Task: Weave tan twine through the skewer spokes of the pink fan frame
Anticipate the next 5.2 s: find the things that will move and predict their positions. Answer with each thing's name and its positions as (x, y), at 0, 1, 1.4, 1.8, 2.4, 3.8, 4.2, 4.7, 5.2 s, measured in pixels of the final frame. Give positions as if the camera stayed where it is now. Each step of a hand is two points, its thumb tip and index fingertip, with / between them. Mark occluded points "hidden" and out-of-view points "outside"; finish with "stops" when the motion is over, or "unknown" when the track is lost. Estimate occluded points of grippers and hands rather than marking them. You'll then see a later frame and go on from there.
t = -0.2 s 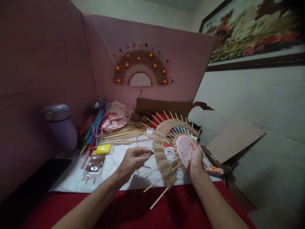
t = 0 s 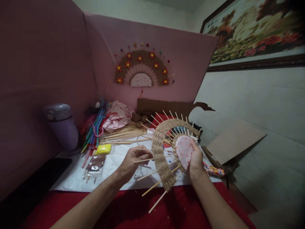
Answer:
pink fan frame with skewer spokes and woven band: (173, 145) (171, 145) (164, 139) (166, 137) (166, 137) (180, 133) (181, 132) (182, 130) (184, 130)
tan twine strand: (146, 153) (144, 150) (140, 147) (140, 147) (141, 146) (143, 142) (146, 147) (150, 152) (146, 148)
left hand: (153, 155)/(153, 156) (149, 152)/(150, 151) (144, 147)/(146, 146) (144, 149)/(145, 148) (144, 150)/(146, 146) (139, 145)/(142, 144) (145, 150)/(148, 149) (151, 156)/(154, 154) (145, 151)/(148, 151)
right hand: (190, 140)/(183, 137) (189, 138)/(183, 137) (180, 137)/(174, 136) (174, 142)/(172, 139) (175, 142)/(173, 139) (185, 137)/(185, 136) stops

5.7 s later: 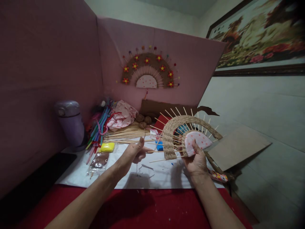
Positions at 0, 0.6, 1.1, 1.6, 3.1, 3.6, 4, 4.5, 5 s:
tan twine strand: (146, 144) (145, 143) (145, 142) (143, 145) (142, 149) stops
left hand: (142, 138)/(154, 153) (144, 141)/(161, 154) (146, 143)/(162, 154) (155, 153)/(156, 161) (156, 163)/(159, 165) (156, 163)/(160, 165) (156, 164)/(160, 165) (156, 164)/(159, 167) (156, 164)/(158, 168)

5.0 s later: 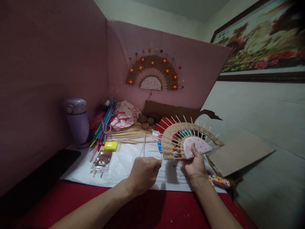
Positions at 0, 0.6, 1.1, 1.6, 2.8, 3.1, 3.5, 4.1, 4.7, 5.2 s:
pink fan frame with skewer spokes and woven band: (187, 139) (186, 139) (186, 139) (186, 138) (184, 139) (183, 139) (182, 140) (183, 140) (182, 140) (181, 141)
tan twine strand: (144, 151) (144, 151) (145, 150) (145, 151) (146, 151) (146, 151) (146, 153) (145, 151) (155, 154) (154, 151)
left hand: (159, 165)/(160, 169) (159, 165)/(162, 167) (159, 164)/(163, 166) (161, 166)/(166, 161) (161, 165)/(168, 163) (159, 165)/(167, 162) (158, 167)/(166, 164) (158, 164)/(167, 161) (156, 155)/(154, 156) (152, 150)/(148, 152)

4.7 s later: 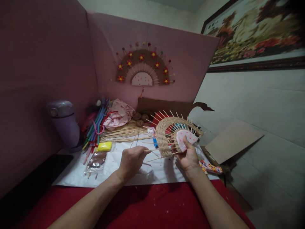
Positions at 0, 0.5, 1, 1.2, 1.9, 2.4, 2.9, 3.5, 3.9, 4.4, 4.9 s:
pink fan frame with skewer spokes and woven band: (175, 134) (174, 136) (173, 136) (173, 136) (168, 137) stops
tan twine strand: (149, 151) (147, 148) (145, 145) (146, 146) (147, 148) stops
left hand: (149, 152)/(148, 152) (145, 147)/(142, 149) (142, 143)/(142, 145) (143, 145)/(144, 146) (147, 149)/(148, 151) (146, 148)/(147, 150) (145, 147)/(145, 150) (146, 149)/(145, 151) (147, 151)/(147, 153) stops
right hand: (182, 137)/(181, 135) (181, 137)/(180, 136) (180, 138)/(179, 136) (181, 137)/(180, 136) (176, 139)/(174, 138) stops

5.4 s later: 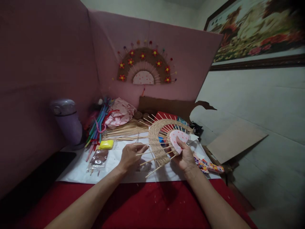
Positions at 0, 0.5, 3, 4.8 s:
pink fan frame with skewer spokes and woven band: (167, 137) (187, 129) (147, 164) (145, 165)
left hand: (147, 146)/(147, 149) (150, 153)/(151, 152) (143, 141)/(142, 133) (142, 141)/(140, 129)
right hand: (175, 138)/(175, 136) (189, 135)/(184, 134) unknown

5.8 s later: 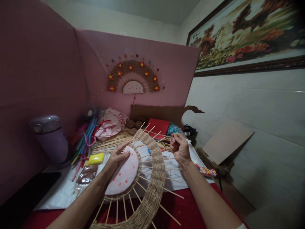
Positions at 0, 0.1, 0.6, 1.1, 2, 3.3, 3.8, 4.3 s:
pink fan frame with skewer spokes and woven band: (136, 180) (136, 178) (134, 176) (134, 176) (134, 177) (141, 182) (146, 188) (147, 191)
tan twine strand: (167, 137) (165, 138) (161, 142) (160, 143) (163, 140) (164, 139) (161, 143) (163, 141)
left hand: (131, 153)/(130, 140) (130, 153)/(129, 140) (128, 151)/(126, 139) (127, 151)/(125, 139) (128, 152)/(128, 139) (135, 157)/(136, 143) (142, 162)/(143, 149) (143, 164)/(145, 150)
right hand: (174, 135)/(174, 136) (172, 136)/(172, 137) (163, 142)/(164, 142) (161, 144)/(161, 145) (166, 140)/(166, 141) (172, 133)/(165, 135) (159, 142)/(160, 145) (166, 138)/(165, 141)

